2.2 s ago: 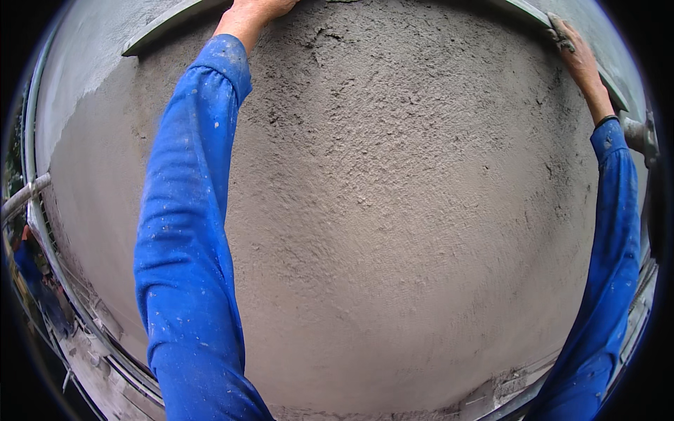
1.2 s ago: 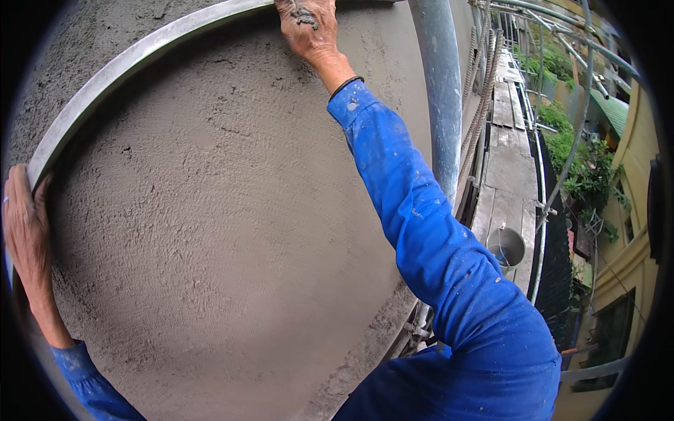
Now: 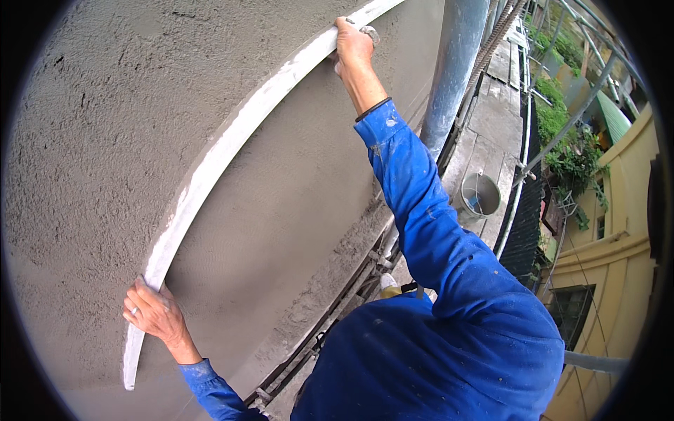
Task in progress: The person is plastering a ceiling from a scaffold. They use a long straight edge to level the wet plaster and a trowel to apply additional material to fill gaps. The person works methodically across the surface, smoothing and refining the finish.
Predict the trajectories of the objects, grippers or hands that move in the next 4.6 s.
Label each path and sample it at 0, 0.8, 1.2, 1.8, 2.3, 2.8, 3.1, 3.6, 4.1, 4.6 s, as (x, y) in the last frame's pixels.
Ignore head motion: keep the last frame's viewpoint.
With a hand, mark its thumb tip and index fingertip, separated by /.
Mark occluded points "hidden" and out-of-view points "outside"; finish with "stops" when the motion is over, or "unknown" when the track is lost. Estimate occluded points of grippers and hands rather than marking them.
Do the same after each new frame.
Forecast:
long aluminium straight edge: (224, 151) (298, 210) (298, 210) (313, 201) (274, 250) (271, 276) (267, 292) (278, 263) (286, 248) (236, 260)
left hand: (148, 284)/(135, 279) (223, 306)/(206, 307) (197, 345)/(200, 338) (218, 322)/(225, 320) (212, 322)/(223, 323) (221, 338)/(231, 337) (220, 347)/(228, 347) (200, 356)/(205, 353) (217, 342)/(222, 337) (168, 353)/(174, 350)
right hand: (336, 19)/(338, 26) (352, 134)/(354, 138) (354, 132)/(357, 137) (368, 120)/(370, 125) (373, 105)/(375, 114) (350, 159)/(351, 165) (337, 190)/(337, 197) (330, 180)/(331, 189) (361, 135)/(361, 143) (342, 120)/(342, 126)

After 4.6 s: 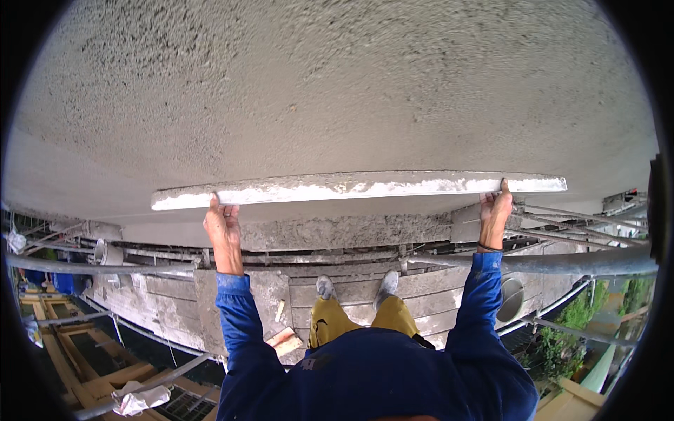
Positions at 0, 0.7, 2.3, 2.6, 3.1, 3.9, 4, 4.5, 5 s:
long aluminium straight edge: (360, 188) (419, 168) hidden hidden (245, 199) (453, 220) (467, 222) (478, 202) (486, 210)
left hand: (212, 195)/(218, 195) (196, 187)/(203, 177) unknown
right hand: (505, 179)/(499, 180) (553, 163)/(540, 157) unknown

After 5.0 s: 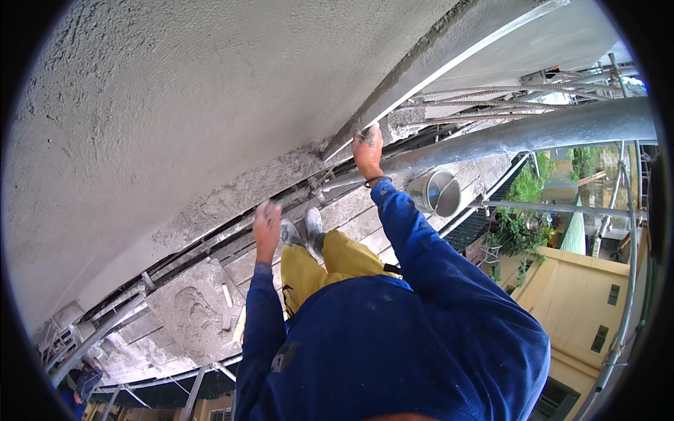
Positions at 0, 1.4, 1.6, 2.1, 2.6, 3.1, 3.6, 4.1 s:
long aluminium straight edge: (395, 93) (433, 88) (434, 83) (428, 73) (423, 73) (418, 74) (414, 73) (401, 72)
left hand: (279, 212)/(270, 206) (399, 109)/(395, 113) (380, 106)/(387, 113) (387, 98)/(395, 98) (386, 101)/(389, 96) (379, 100)/(384, 98) (377, 99)/(377, 97) (363, 106)/(361, 103)
right hand: (359, 129)/(369, 124) (433, 91)/(431, 87) (435, 89)/(431, 83) (420, 72)/(427, 75) (414, 76)/(420, 80) (409, 75)/(419, 85) (410, 72)/(411, 75) (388, 75)/(390, 71)

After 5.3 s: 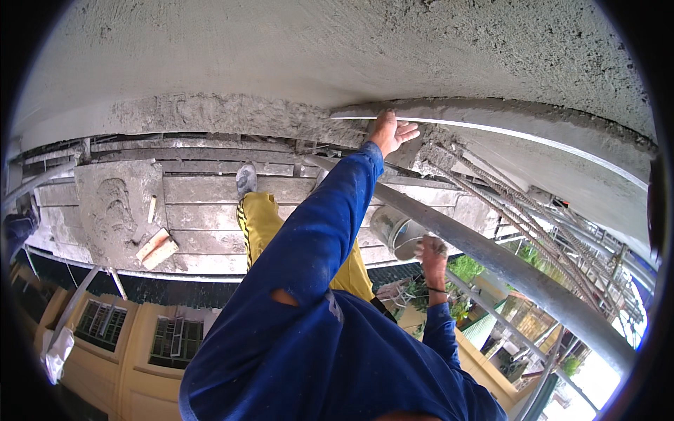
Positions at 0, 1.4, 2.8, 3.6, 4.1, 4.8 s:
long aluminium straight edge: (458, 113) (404, 120) (320, 91) (258, 87) (207, 79) (209, 102)
left hand: (391, 111)/(399, 117) (353, 112)/(357, 109) (261, 92)/(266, 91) (200, 88)/(202, 90) (156, 88)/(159, 90) (164, 108)/(168, 109)
right hand: (421, 238)/(419, 236) (406, 119)/(414, 115) (305, 79)/(310, 84) (248, 72)/(256, 76) (192, 68)/(202, 71) (211, 101)/(219, 89)

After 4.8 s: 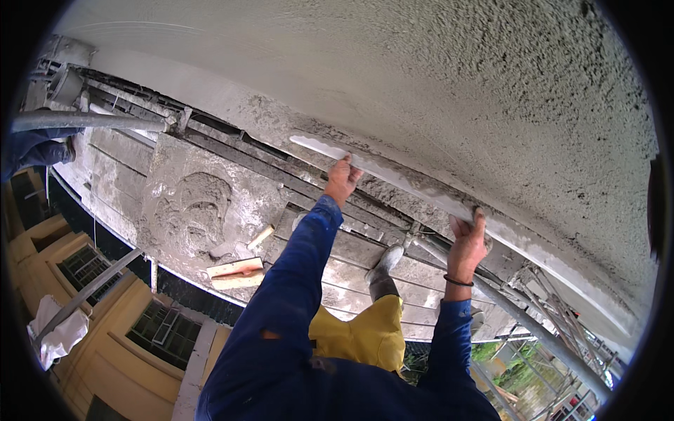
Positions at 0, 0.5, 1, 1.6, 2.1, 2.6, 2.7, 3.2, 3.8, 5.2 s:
long aluminium straight edge: (442, 199) (469, 191) (442, 160) (456, 153) (516, 163) (578, 306) (573, 298) (583, 270) (572, 265) (576, 278)
left hand: (349, 151)/(352, 155) (376, 142)/(376, 145) (318, 105)/(318, 109) (257, 73)/(263, 74) (297, 83)/(303, 84) (335, 208)/(338, 216) (292, 221)/(295, 227) (268, 279)/(270, 287) (295, 263)/(295, 265) (295, 266)/(294, 275)
right hand: (475, 219)/(477, 207) (506, 207)/(500, 201) (474, 171)/(465, 169) (460, 140)/(436, 135) (566, 179)/(537, 173) (583, 303)/(575, 302) (575, 294)/(566, 297) (568, 264)/(565, 270) (567, 261)/(561, 270) (576, 274)/(569, 281)

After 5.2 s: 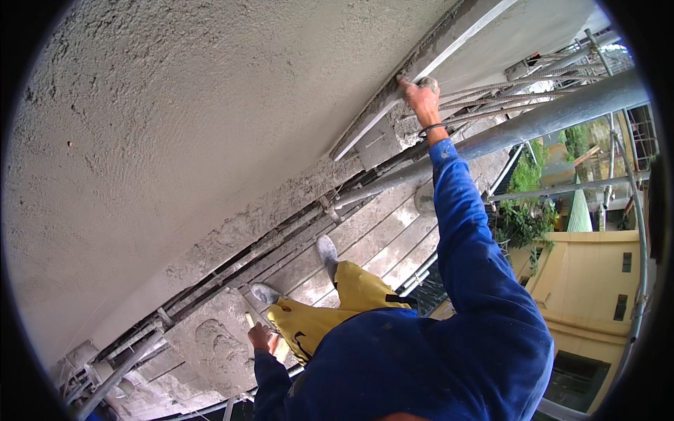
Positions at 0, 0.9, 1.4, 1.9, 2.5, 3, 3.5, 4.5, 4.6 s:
long aluminium straight edge: (405, 79) (314, 136) (276, 198) (326, 228) (348, 229) (343, 208) (326, 166) (314, 162) (325, 163)
left hand: (257, 322)/(264, 326) (236, 335)/(241, 334) (166, 260)/(170, 257) (163, 240)/(167, 236) (162, 244)/(168, 244) (158, 264)/(161, 265) (163, 262)/(164, 256) (245, 344)/(248, 342) (237, 331)/(239, 330)
right hand: (396, 80)/(407, 89) (302, 141)/(311, 145) (271, 202)/(278, 198) (316, 237)/(333, 229) (340, 246)/(338, 233) (333, 221)/(343, 219) (308, 194)/(318, 196) (297, 197)/(303, 192) (303, 200)/(309, 193)

